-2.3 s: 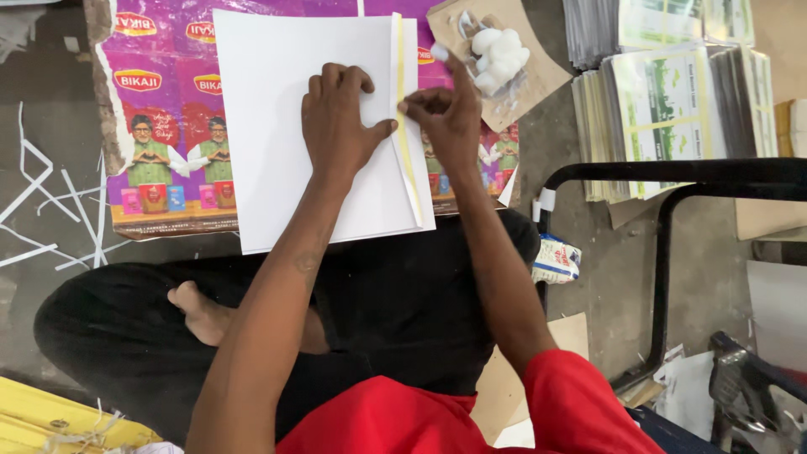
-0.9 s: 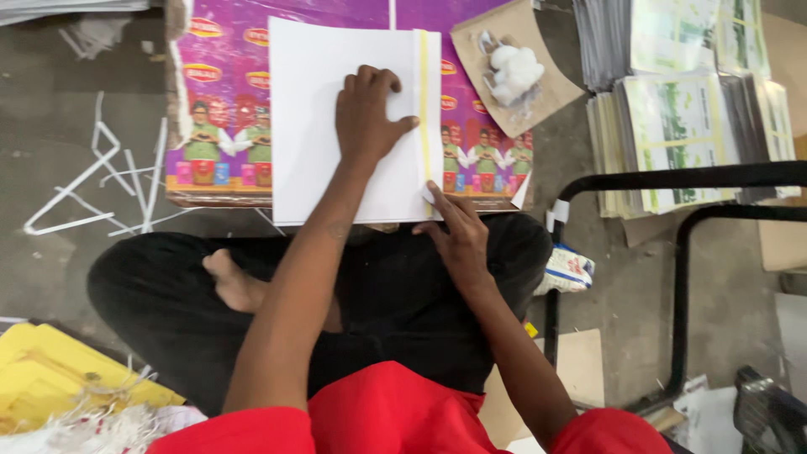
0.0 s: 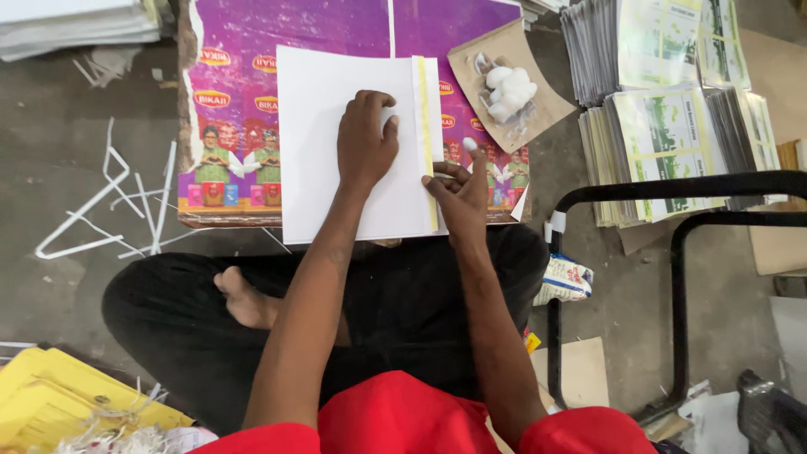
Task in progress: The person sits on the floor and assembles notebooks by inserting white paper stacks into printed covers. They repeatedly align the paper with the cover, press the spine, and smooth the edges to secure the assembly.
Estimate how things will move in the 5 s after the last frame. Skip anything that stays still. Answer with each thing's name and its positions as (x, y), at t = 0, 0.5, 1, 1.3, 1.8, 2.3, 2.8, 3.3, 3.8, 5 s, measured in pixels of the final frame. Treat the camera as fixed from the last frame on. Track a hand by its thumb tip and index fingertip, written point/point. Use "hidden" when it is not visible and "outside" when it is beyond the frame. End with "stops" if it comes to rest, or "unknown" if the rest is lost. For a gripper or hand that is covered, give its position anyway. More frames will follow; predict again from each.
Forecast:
white paper booklet with yellow spine: (356, 146) (340, 145) (69, 182) (75, 202) (146, 171) stops
white paper booklet with yellow spine: hidden (353, 152) (353, 152) (353, 152) (375, 144) (366, 141) stops
left hand: (394, 121)/(390, 106) (290, 147)/(272, 143) outside (5, 211)/outside (401, 126)/(423, 112) (396, 132)/(416, 108) (392, 135)/(412, 108) (392, 130)/(413, 109) (396, 129)/(415, 107) (421, 124)/(409, 114)
right hand: (427, 181)/(463, 143) (422, 179)/(461, 136) (405, 185)/(431, 134) (411, 184)/(435, 135) (429, 175)/(462, 130) (449, 85)/(442, 53) (447, 125)/(426, 106) (453, 241)/(437, 212) (455, 185)/(441, 155) (448, 177)/(468, 145)

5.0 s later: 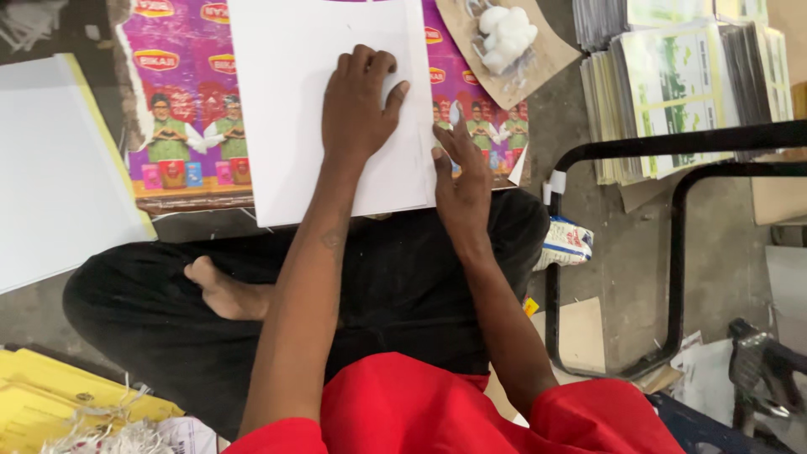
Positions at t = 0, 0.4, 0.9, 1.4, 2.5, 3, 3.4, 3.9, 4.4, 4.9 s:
left hand: (403, 85)/(389, 73) (428, 98)/(385, 73) (424, 97)/(391, 74) (425, 104)/(388, 75) (415, 108)/(386, 76) (413, 103)/(392, 100) (410, 105)/(390, 92) (401, 109)/(394, 74) (403, 105)/(398, 88) (404, 101)/(399, 83)
right hand: (437, 150)/(459, 111) (423, 151)/(454, 107) (438, 148)/(476, 108) (431, 146)/(465, 110) (427, 138)/(475, 85) (417, 106)/(467, 51) (415, 99)/(460, 45) outside (411, 120)/(435, 52) (426, 202)/(434, 154)

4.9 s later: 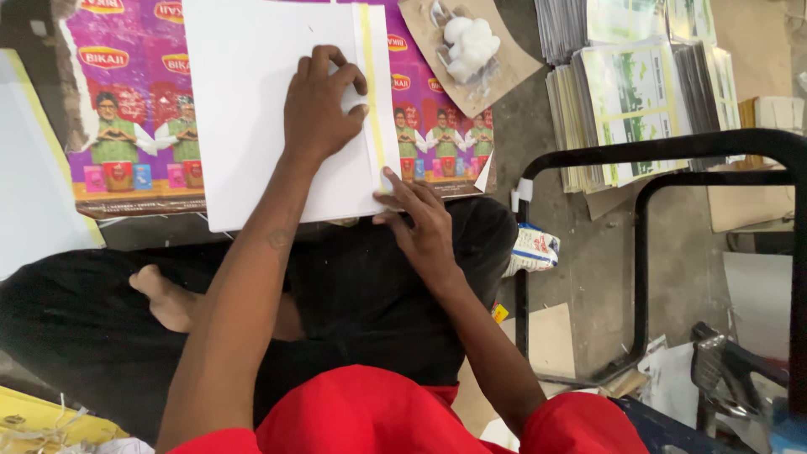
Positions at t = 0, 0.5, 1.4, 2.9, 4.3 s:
white paper booklet with yellow spine: (288, 113) (293, 115) (297, 112) (265, 114) (12, 157)
white paper booklet with yellow spine: hidden hidden hidden (364, 64) (303, 99)
left hand: (362, 112)/(356, 93) (360, 114)/(347, 77) (333, 104)/(345, 73) (196, 137)/(146, 99) (345, 96)/(361, 78)
right hand: (383, 210)/(389, 162) (367, 51)/outside (373, 97)/(400, 50) (378, 103)/(408, 48) (386, 104)/(427, 47)

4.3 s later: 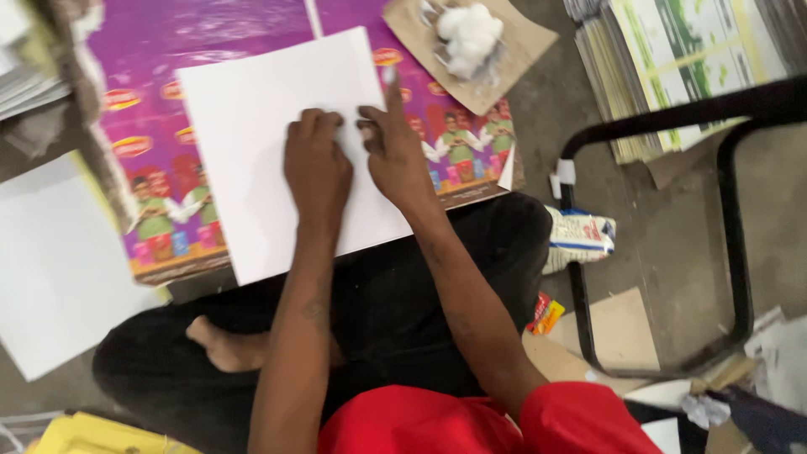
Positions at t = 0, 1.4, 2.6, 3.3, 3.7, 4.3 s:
left hand: (330, 142)/(339, 122) (323, 144)/(330, 124) (345, 134)/(332, 132) (371, 147)/(352, 153) (369, 153)/(336, 135) (365, 155)/(333, 132)
right hand: (374, 136)/(400, 73) (426, 204)/(388, 208) (388, 185)/(375, 140) (384, 172)/(409, 112) (375, 148)/(405, 85) (348, 39)/(365, 30)

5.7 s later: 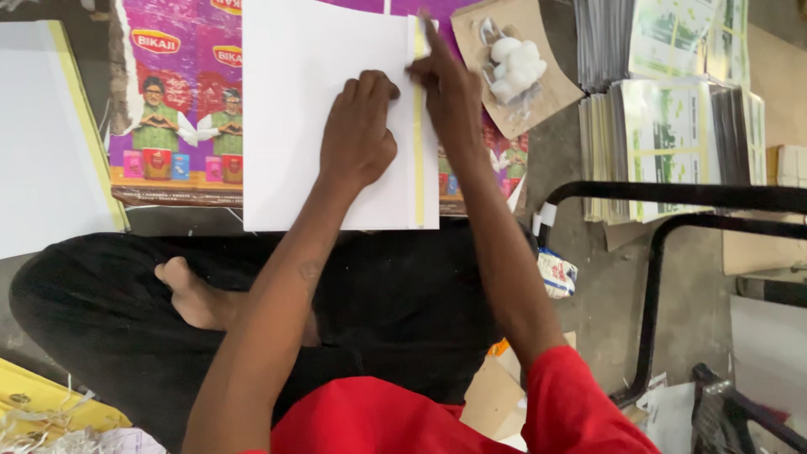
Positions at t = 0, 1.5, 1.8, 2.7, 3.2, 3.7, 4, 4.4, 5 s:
white paper booklet with yellow spine: (333, 119) (322, 126) (324, 126) (188, 108) outside (52, 145) stops
white paper booklet with yellow spine: hidden hidden hidden (352, 123) (352, 123) (331, 118) (311, 109) (308, 112) (320, 123)
left hand: (375, 130)/(390, 100) (261, 150)/(228, 123) (254, 153)/(222, 127) (84, 130)/(61, 129) outside (290, 123)/(307, 95) (375, 123)/(396, 101) (387, 121)/(406, 103) (390, 124)/(403, 103)
right hand: (420, 66)/(430, 12) (408, 181)/(455, 129) (413, 172)/(439, 132) (407, 181)/(445, 131) (391, 178)/(423, 126) (405, 174)/(445, 128) (412, 173)/(455, 122) (547, 121)/(573, 83) (559, 107)/(548, 86)

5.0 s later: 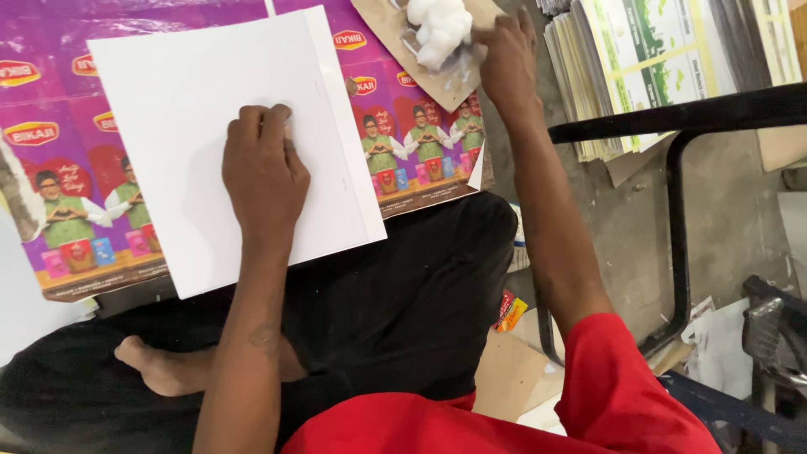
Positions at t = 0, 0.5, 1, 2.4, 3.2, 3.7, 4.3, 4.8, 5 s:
white paper booklet with yellow spine: (237, 146) (253, 138) (260, 146) (246, 127) (261, 129) (246, 132) (236, 139) (247, 146) (246, 146)
left hand: (281, 140)/(284, 113) (277, 135)/(280, 113) (275, 141)/(277, 110) (278, 135)/(275, 121) (277, 135)/(271, 124) (306, 130)/(279, 127) (313, 137)/(288, 143) (314, 140)/(273, 126) (315, 140)/(276, 128)
right hand: (494, 48)/(476, 28) (390, 100)/(377, 59) (333, 42)/(319, 14) (374, 192)/(385, 136) (343, 173)/(367, 119) (321, 187)/(349, 122) (338, 170)/(386, 101) (312, 69)/(349, 8) unknown

